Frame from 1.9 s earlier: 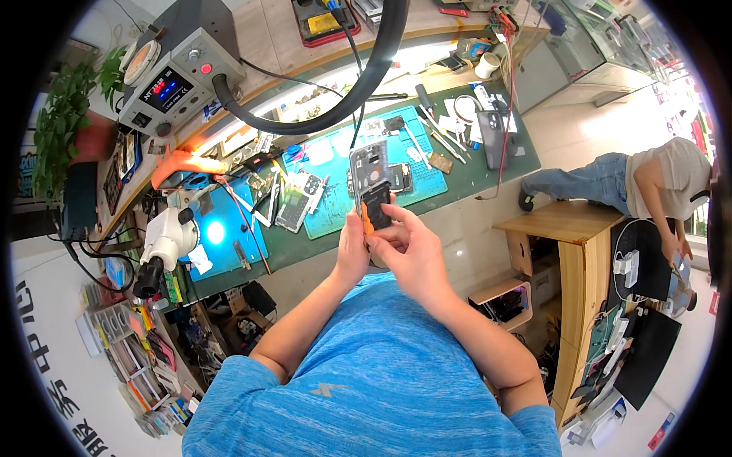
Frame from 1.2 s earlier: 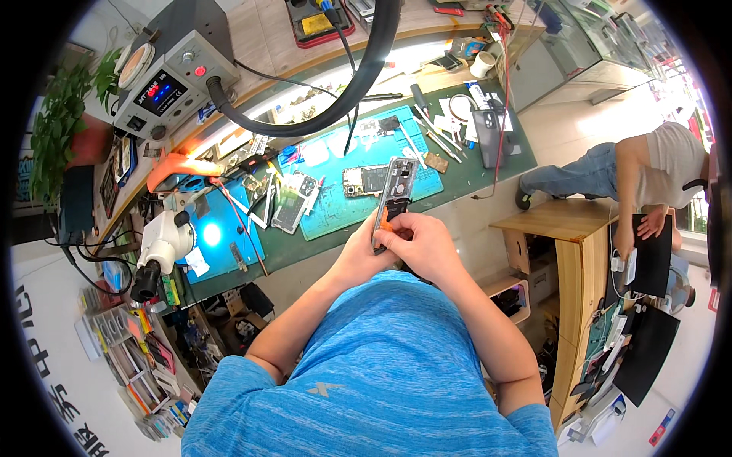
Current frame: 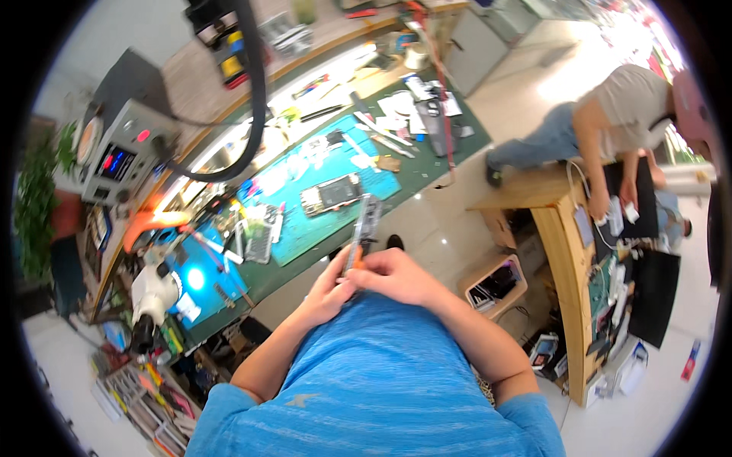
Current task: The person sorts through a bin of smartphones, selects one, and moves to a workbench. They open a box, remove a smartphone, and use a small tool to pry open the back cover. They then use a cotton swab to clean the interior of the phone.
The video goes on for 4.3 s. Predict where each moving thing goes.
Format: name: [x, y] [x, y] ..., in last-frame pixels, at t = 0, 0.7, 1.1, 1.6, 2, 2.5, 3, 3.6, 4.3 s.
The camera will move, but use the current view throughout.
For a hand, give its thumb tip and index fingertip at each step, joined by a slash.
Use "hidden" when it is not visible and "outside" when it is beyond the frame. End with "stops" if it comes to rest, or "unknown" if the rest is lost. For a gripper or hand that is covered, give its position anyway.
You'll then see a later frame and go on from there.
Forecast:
silver smartphone frame: [361, 238] [366, 248] [385, 260] [384, 270] [380, 260] [376, 242] [364, 243] [360, 248] [353, 250]
black phone battery with orange tab: [360, 254] [367, 254] [386, 269] [385, 280] [383, 270] [376, 263] [370, 255] [365, 256] [357, 256]
left hand: [354, 281]/[354, 242] [343, 284]/[352, 278] [371, 307]/[379, 289] [371, 310]/[380, 301] [375, 302]/[391, 273] [383, 293]/[372, 238] [378, 293]/[373, 243] [371, 258]/[379, 246] [342, 258]/[373, 243]
right hand: [351, 275]/[356, 283] [352, 275]/[354, 287] [371, 295]/[370, 304] [370, 303]/[380, 320] [369, 293]/[375, 307] [385, 279]/[392, 278] [381, 284]/[383, 272] [361, 292]/[364, 289] [355, 285]/[358, 281]

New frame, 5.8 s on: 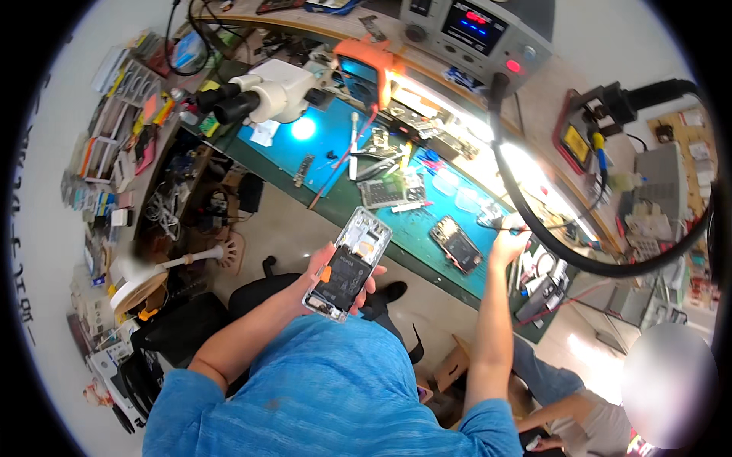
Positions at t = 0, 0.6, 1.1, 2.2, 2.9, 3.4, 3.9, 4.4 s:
silver smartphone frame: [348, 264] [431, 314] [424, 314] [425, 298] [432, 294] [436, 291] [427, 284] [358, 276]
black phone battery with orange tab: [342, 280] [419, 323] [412, 324] [413, 311] [421, 305] [429, 301] [417, 299] [352, 292]
small white squeeze bottle: [514, 224] [470, 341] [455, 340] [434, 357] [430, 338] [429, 340] [461, 340] [480, 280]
left hand: [329, 237]/[381, 270] [440, 281]/[450, 333] [434, 283]/[445, 334] [422, 267]/[454, 304] [424, 263]/[457, 286] [428, 261]/[459, 287] [419, 259]/[453, 287] [338, 255]/[387, 275]
right hand: [508, 216]/[523, 217] [468, 343]/[478, 328] [460, 344]/[463, 321] [429, 351]/[453, 337] [427, 344]/[440, 324] [437, 351]/[436, 325] [448, 338]/[473, 318] [498, 192]/[510, 191]

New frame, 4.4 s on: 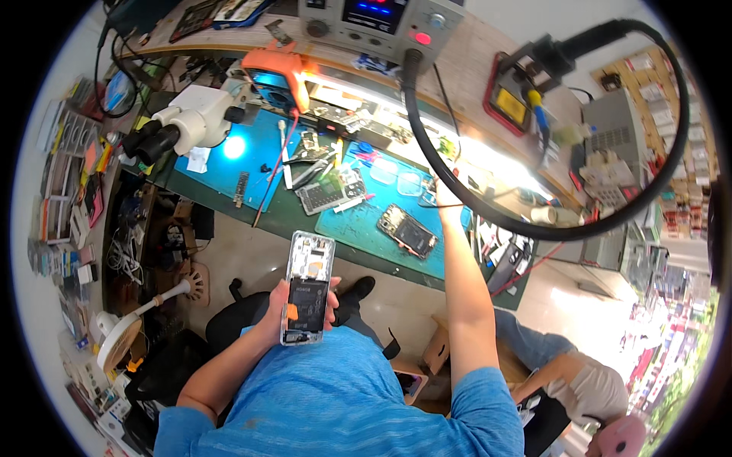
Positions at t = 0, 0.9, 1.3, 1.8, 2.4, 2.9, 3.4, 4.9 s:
silver smartphone frame: [307, 288] [380, 292] [361, 311] [349, 321] [323, 284] [329, 281] [294, 252] [228, 174]
black phone battery with orange tab: [305, 305] [383, 299] [361, 323] [349, 333] [360, 315] [362, 311] [397, 310] [360, 238]
small white squeeze bottle: [425, 265] [432, 191] stops
left hand: [281, 272]/[337, 280] [377, 292]/[391, 291] [353, 329]/[375, 311] [337, 343]/[363, 320] [313, 275]/[345, 275] [319, 266]/[355, 270] [274, 238]/[309, 247] [272, 237]/[265, 224]
right hand: [438, 170]/[451, 166] [354, 315]/[356, 322] [331, 345]/[331, 350] [321, 353]/[332, 368] [376, 325]/[378, 339] [372, 312]/[364, 296] [403, 313]/[395, 283] [379, 324]/[386, 318]

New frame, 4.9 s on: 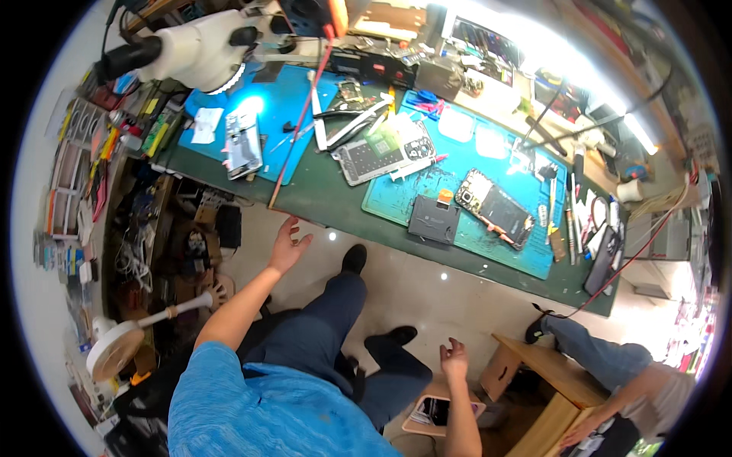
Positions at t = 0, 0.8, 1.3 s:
red multimeter test lead: [297, 128] [294, 248] [328, 259]
left hand: [305, 237]/[296, 222] [316, 311]/[331, 323] [373, 319]/[390, 306]
right hand: [441, 346]/[450, 338] [418, 305]/[421, 304] [396, 327]/[398, 314]

